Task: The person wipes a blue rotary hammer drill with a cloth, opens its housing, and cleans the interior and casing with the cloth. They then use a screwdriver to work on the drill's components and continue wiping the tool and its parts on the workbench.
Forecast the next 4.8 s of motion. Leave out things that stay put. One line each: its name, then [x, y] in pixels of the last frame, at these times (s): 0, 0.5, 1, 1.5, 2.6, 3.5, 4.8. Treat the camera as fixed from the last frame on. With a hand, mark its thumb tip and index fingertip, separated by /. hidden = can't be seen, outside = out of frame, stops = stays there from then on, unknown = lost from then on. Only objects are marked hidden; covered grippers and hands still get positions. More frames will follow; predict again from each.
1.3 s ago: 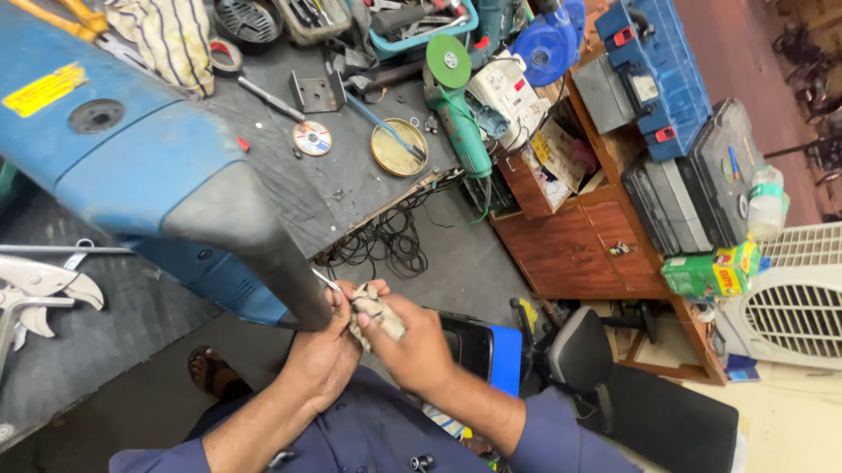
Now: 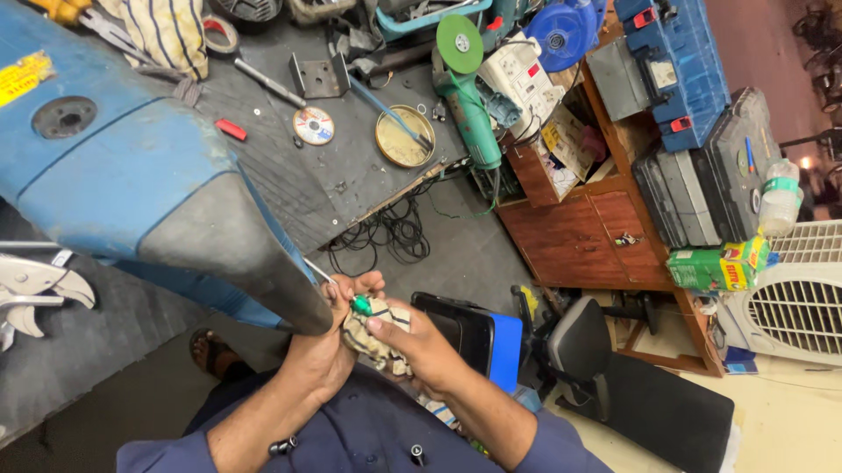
green-handled screwdriver: [350, 297] [346, 310] [319, 318] [308, 320] [347, 295] stops
small cream striped cloth: [378, 338] [380, 333] [378, 323] [373, 325] [362, 322] [382, 330] [370, 325]
left hand: [338, 277]/[352, 290] [315, 295]/[333, 283] [270, 321]/[273, 305] [254, 325]/[255, 312] [268, 379]/[256, 359] [325, 328]/[306, 312] [339, 321]/[320, 306]
right hand: [371, 322]/[365, 316] [366, 338]/[367, 306] [370, 337]/[371, 292] [369, 340]/[369, 291] [369, 331]/[368, 299] [356, 322]/[353, 301] [356, 316]/[357, 301]

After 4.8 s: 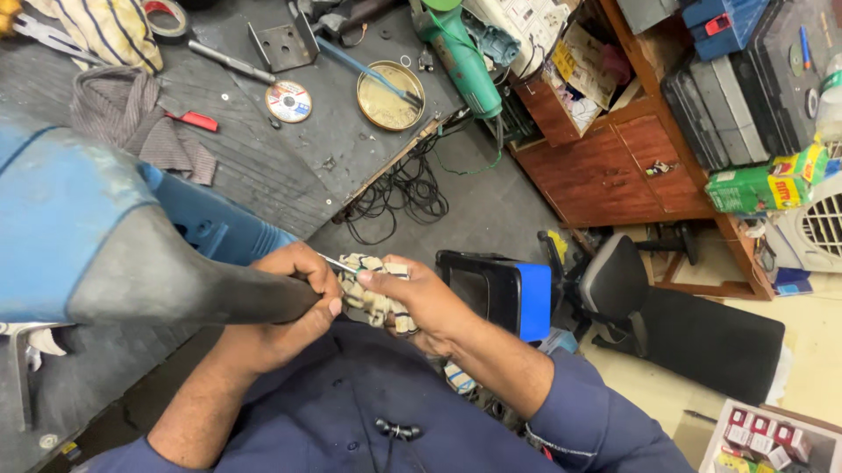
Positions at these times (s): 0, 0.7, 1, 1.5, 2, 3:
green-handled screwdriver: [353, 272] [340, 266] [328, 264] [330, 276] [438, 259] [564, 110]
small cream striped cloth: [378, 300] [366, 288] [349, 273] [357, 304] [453, 294] [565, 148]
left hand: [338, 304]/[317, 292] [322, 303]/[304, 295] [321, 303]/[301, 294] [309, 298]/[283, 293] [254, 344]/[206, 326] [571, 164]/[555, 97]
right hand: [361, 293]/[362, 277] [357, 282]/[355, 266] [372, 294]/[359, 263] [349, 284]/[349, 285] [469, 269]/[446, 263] [654, 193]/[562, 163]

